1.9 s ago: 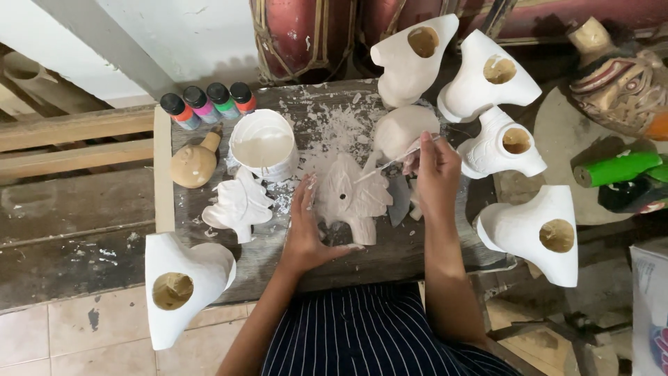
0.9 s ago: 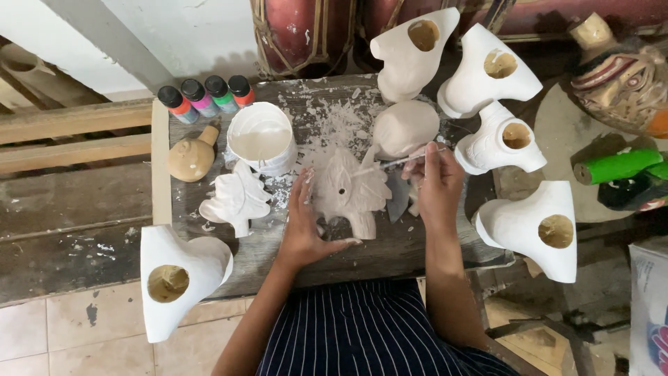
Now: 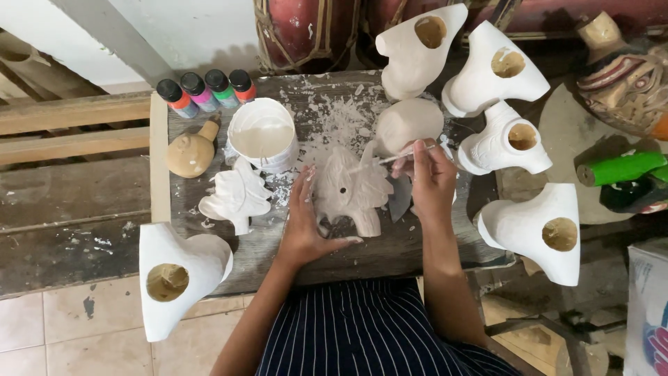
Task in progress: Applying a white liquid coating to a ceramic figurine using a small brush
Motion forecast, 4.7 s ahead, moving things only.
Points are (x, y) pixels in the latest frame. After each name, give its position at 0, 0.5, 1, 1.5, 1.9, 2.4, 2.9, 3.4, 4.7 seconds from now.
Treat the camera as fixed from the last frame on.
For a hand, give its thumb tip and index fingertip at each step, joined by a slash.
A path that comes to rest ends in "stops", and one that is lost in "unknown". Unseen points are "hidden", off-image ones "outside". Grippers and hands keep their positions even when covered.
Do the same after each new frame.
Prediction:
small thin paintbrush: (392, 159) (371, 158) (375, 163) (358, 175) (368, 194) (377, 188) (386, 162) (385, 157) (384, 151)
left hand: (355, 244)/(312, 173) (357, 246)/(311, 170) (301, 238)/(294, 169) (276, 213)/(289, 176) (335, 256)/(304, 188) (343, 256)/(313, 194) (342, 250)/(312, 192) (342, 244)/(310, 191) (342, 244)/(313, 190)
right hand: (421, 146)/(405, 156) (397, 144)/(380, 156) (392, 150)/(377, 165) (375, 168)/(365, 176) (365, 187)/(360, 201) (399, 179)/(382, 188) (399, 148)/(385, 165) (397, 140)/(385, 156) (415, 136)/(400, 143)

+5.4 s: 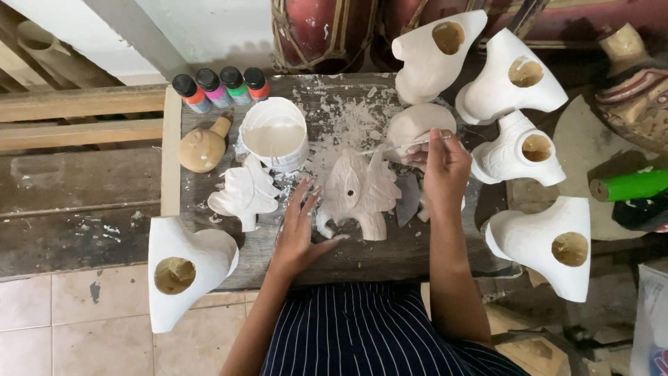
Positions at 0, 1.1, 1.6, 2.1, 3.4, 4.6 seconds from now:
small thin paintbrush: (404, 145) (424, 170) (429, 169) (421, 173) (409, 186) (425, 201)
right hand: (439, 134)/(423, 141) (464, 148)/(448, 162) (469, 149)/(453, 162) (460, 152)/(444, 167) (443, 169)/(425, 182) (462, 186)/(442, 196)

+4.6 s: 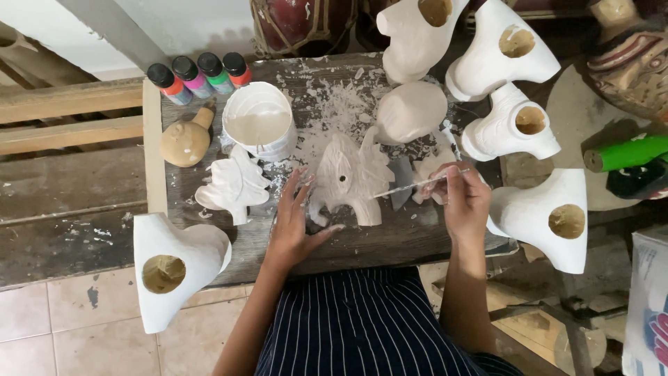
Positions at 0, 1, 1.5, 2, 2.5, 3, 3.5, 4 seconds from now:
small thin paintbrush: (420, 184) (398, 163) (392, 161) (385, 153) (374, 161) (368, 177) (378, 181) (381, 176)
right hand: (456, 166)/(436, 178) (436, 150)/(418, 160) (424, 142)/(407, 155) (416, 139)/(395, 151) (391, 143)/(378, 160) (386, 153)/(377, 173) (390, 167)/(380, 180) (394, 165)/(385, 179)

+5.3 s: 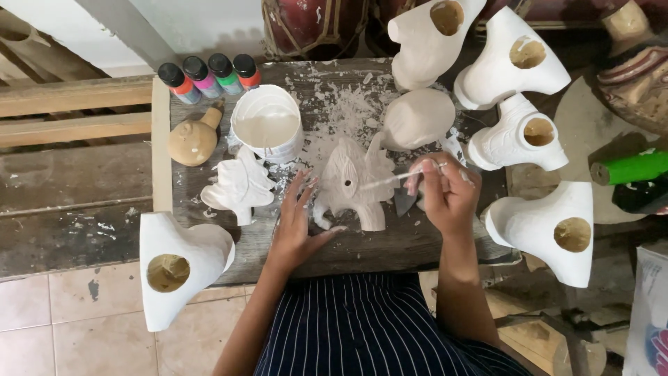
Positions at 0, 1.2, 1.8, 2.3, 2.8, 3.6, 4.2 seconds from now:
small thin paintbrush: (403, 175) (409, 171) (413, 157) (408, 154) (400, 140) (386, 129) (377, 128)
right hand: (425, 160)/(410, 181) (433, 144)/(419, 166) (443, 135)/(427, 151) (429, 126)/(419, 151) (432, 115)/(417, 134) (409, 102)/(403, 122) (391, 106)/(381, 127)

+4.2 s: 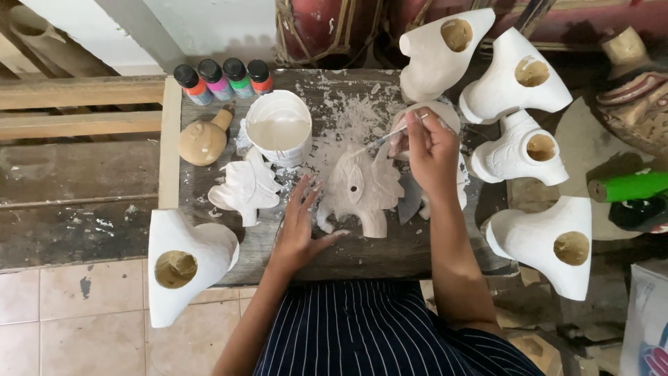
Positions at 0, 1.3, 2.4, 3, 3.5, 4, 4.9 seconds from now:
small thin paintbrush: (388, 136) (387, 156) (369, 168) (358, 176) (351, 202) (376, 187) (430, 195)
right hand: (403, 115)/(392, 135) (380, 142)/(378, 161) (366, 156)/(364, 172) (358, 166)/(357, 179) (357, 179)/(354, 194) (393, 161)/(385, 177) (460, 169)/(447, 184)

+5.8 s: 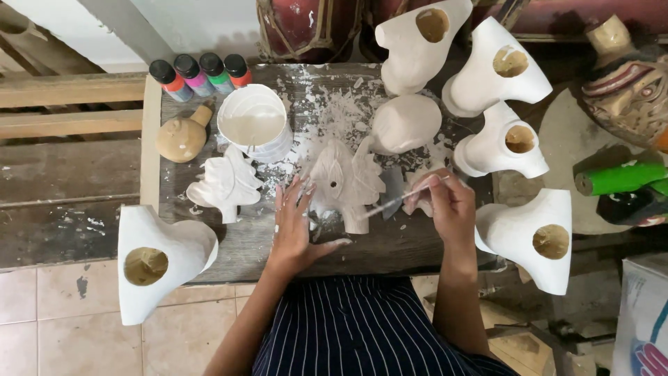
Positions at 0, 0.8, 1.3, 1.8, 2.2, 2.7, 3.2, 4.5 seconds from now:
small thin paintbrush: (404, 196) (411, 170) (408, 160) (408, 177) (402, 177) (409, 171) (405, 196) (390, 197)
left hand: (348, 241)/(313, 190) (347, 234)/(314, 189) (348, 237)/(314, 188) (349, 236)/(316, 189) (349, 234)/(314, 189) (348, 236)/(317, 191) (334, 235)/(322, 216) (312, 219)/(311, 214)
right hand: (428, 176)/(412, 190) (445, 157)/(429, 165) (441, 147)/(424, 154) (433, 151)/(424, 163) (435, 153)/(421, 167) (451, 149)/(431, 164) (447, 190)/(420, 203) (412, 186)/(393, 195)

